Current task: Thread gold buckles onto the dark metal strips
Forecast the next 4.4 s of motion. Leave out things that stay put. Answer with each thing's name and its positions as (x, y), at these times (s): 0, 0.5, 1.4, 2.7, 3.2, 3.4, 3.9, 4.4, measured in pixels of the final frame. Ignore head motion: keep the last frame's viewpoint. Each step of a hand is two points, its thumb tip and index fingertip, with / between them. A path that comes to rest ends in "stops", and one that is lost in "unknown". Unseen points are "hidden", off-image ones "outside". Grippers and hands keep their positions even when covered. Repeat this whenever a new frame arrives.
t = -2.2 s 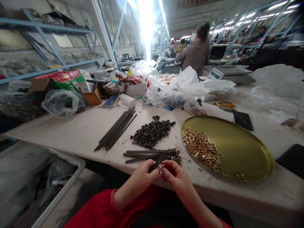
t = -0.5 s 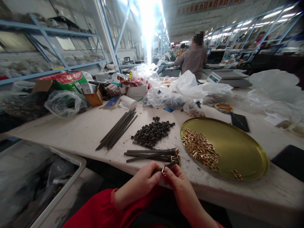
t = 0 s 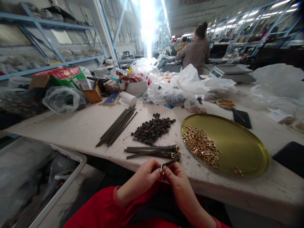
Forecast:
dark flat strip: (162, 167) (159, 169) (158, 171) (162, 165) (159, 146) (156, 144) (162, 146) (160, 144)
gold buckle: (162, 169) (160, 168) (162, 170) (164, 163) (161, 145) (159, 143) (164, 147) (170, 152)
small dark keeper loop: hidden hidden hidden hidden hidden hidden (171, 120) (164, 141)
left hand: (164, 168)/(162, 172) (161, 169)/(158, 174) (162, 171)/(160, 175) (163, 165)/(170, 155) (159, 148)/(163, 144) (158, 143)/(160, 145) (160, 143)/(159, 147) (161, 143)/(162, 146)
right hand: (164, 167)/(164, 166) (168, 171)/(167, 168) (164, 171)/(165, 172) (166, 159)/(165, 157) (160, 140)/(159, 141) (160, 134)/(159, 135) (173, 120)/(171, 120) (165, 138)/(167, 143)

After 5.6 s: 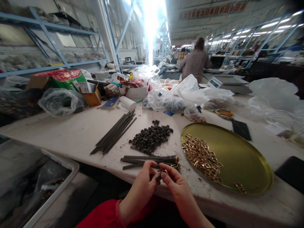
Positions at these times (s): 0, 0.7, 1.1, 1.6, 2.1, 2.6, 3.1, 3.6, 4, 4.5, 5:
dark flat strip: (158, 177) (162, 182) (162, 189) (163, 197) (162, 196) (159, 198) (160, 188) (151, 160) (151, 158) hidden hidden
gold buckle: hidden (167, 181) (167, 187) (166, 195) (169, 195) (171, 194) (174, 190) hidden hidden hidden hidden
small dark keeper loop: (160, 175) (161, 184) (163, 189) (163, 192) (163, 195) (164, 198) (167, 190) hidden hidden hidden hidden
dark flat strip: (123, 134) (123, 134) (123, 134) (123, 134) (123, 134) (123, 134) (123, 134) (123, 134) (126, 129) (145, 154) (149, 158)
left hand: (160, 172)/(158, 168) (160, 186)/(158, 188) (158, 191)/(157, 193) (160, 199)/(159, 202) (161, 199)/(162, 195) (161, 203)/(160, 201) (161, 189)/(162, 185) (137, 137)/(138, 138) (128, 128)/(126, 129) (150, 146)/(154, 151) (153, 154)/(158, 157)
right hand: (162, 172)/(159, 166) (160, 184)/(166, 181) (170, 183)/(166, 182) (165, 199)/(165, 198) (167, 197)/(166, 197) (167, 197)/(166, 197) (171, 186)/(166, 178) (167, 163)/(168, 153) (168, 163)/(169, 153) (175, 131)/(174, 129) (173, 131)/(174, 132)

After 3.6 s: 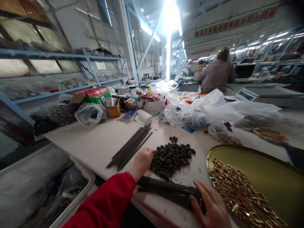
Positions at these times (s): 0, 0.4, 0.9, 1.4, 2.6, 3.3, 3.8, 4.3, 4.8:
dark flat strip: (138, 149) (143, 144) (165, 182) (170, 188) (188, 220) (184, 218) (187, 220) outside (185, 200)
small dark keeper loop: hidden hidden hidden (196, 150) (214, 206) (205, 207) (199, 215) outside hidden
left hand: (154, 155)/(155, 156) (145, 144)/(143, 144) (171, 174)/(176, 181) (175, 185)/(181, 190) outside outside (185, 227)/outside outside (184, 202)/(182, 208)
right hand: (192, 199)/(193, 184) (193, 198)/(195, 185) (201, 154)/(199, 151) (197, 154)/(199, 156) (219, 205)/(213, 197) (211, 210)/(210, 207) (204, 219)/(205, 221) outside/(200, 222) (210, 186)/(205, 183)

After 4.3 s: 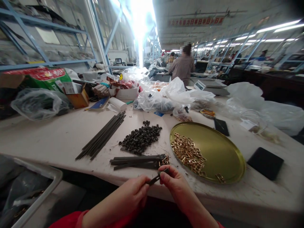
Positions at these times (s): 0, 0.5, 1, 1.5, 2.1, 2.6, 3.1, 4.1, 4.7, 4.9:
dark flat strip: (153, 181) (151, 162) (149, 159) (146, 167) (144, 173) (145, 176) (145, 172) (150, 179) (146, 183) (145, 187)
gold buckle: hidden hidden (173, 133) (154, 170) (151, 176) (152, 173) (157, 168) (148, 183) (147, 183) (148, 190)
left hand: (153, 183)/(156, 187) (148, 163)/(148, 169) (146, 162)/(147, 168) (153, 171)/(150, 175) (148, 178)/(147, 182) (152, 177)/(151, 184) (142, 174)/(144, 182) (149, 185)/(151, 186) (152, 183)/(145, 187) (151, 185)/(146, 188)
right hand: (159, 174)/(158, 171) (167, 148)/(165, 148) (176, 134)/(177, 135) (153, 173)/(151, 169) (152, 177)/(153, 168) (151, 173)/(150, 166) (158, 167)/(157, 160) (150, 182)/(150, 181) (154, 187)/(146, 182) (150, 190)/(148, 191)

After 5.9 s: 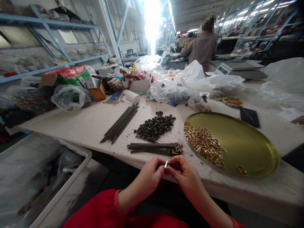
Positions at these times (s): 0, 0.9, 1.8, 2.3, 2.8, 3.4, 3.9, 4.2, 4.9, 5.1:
dark flat strip: (163, 167) (163, 165) (161, 154) (156, 160) (158, 147) (160, 144) (159, 147) (161, 151) (158, 157) (160, 158)
gold buckle: (167, 165) (166, 167) (164, 155) (160, 151) (170, 142) (170, 145) hidden hidden hidden hidden
small dark keeper loop: hidden hidden hidden hidden hidden (168, 127) (162, 145) (162, 150) (165, 153) (164, 156)
dark flat strip with loop: (147, 140) (147, 140) (147, 140) (147, 140) (147, 140) (151, 141) (153, 140) stops
left hand: (165, 167)/(168, 167) (163, 165)/(165, 154) (161, 157)/(169, 149) (155, 157)/(161, 161) (157, 144)/(160, 149) (157, 141)/(159, 144) (161, 148)/(164, 153) (159, 150)/(167, 150) (161, 158)/(164, 161) (160, 164)/(163, 163)
right hand: (167, 167)/(169, 165) (167, 165)/(165, 159) (163, 149)/(162, 146) (163, 145)/(158, 149) (175, 118)/(173, 118) (168, 125)/(166, 126) (162, 142)/(161, 145) (161, 151)/(160, 147) (164, 154)/(163, 147) (165, 156)/(161, 150)

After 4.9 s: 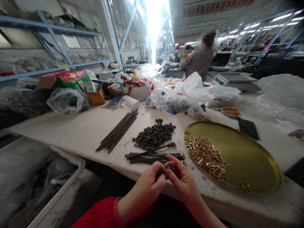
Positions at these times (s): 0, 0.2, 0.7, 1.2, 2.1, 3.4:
dark flat strip: (161, 174) (162, 175) (165, 182) (162, 187) (167, 187) (164, 185)
gold buckle: hidden hidden hidden (172, 186) (185, 187) (175, 187)
small dark keeper loop: (167, 168) (167, 172) (170, 179) (168, 185) (175, 187) (169, 186)
left hand: (164, 175)/(166, 178) (162, 181)/(166, 181) (165, 190)/(170, 192) (158, 193)/(163, 192) (174, 193)/(171, 188) (164, 189)/(167, 178)
right hand: (167, 170)/(165, 161) (168, 173)/(163, 165) (173, 178)/(165, 169) (167, 188)/(170, 183) (178, 183)/(178, 186) (180, 182)/(173, 184)

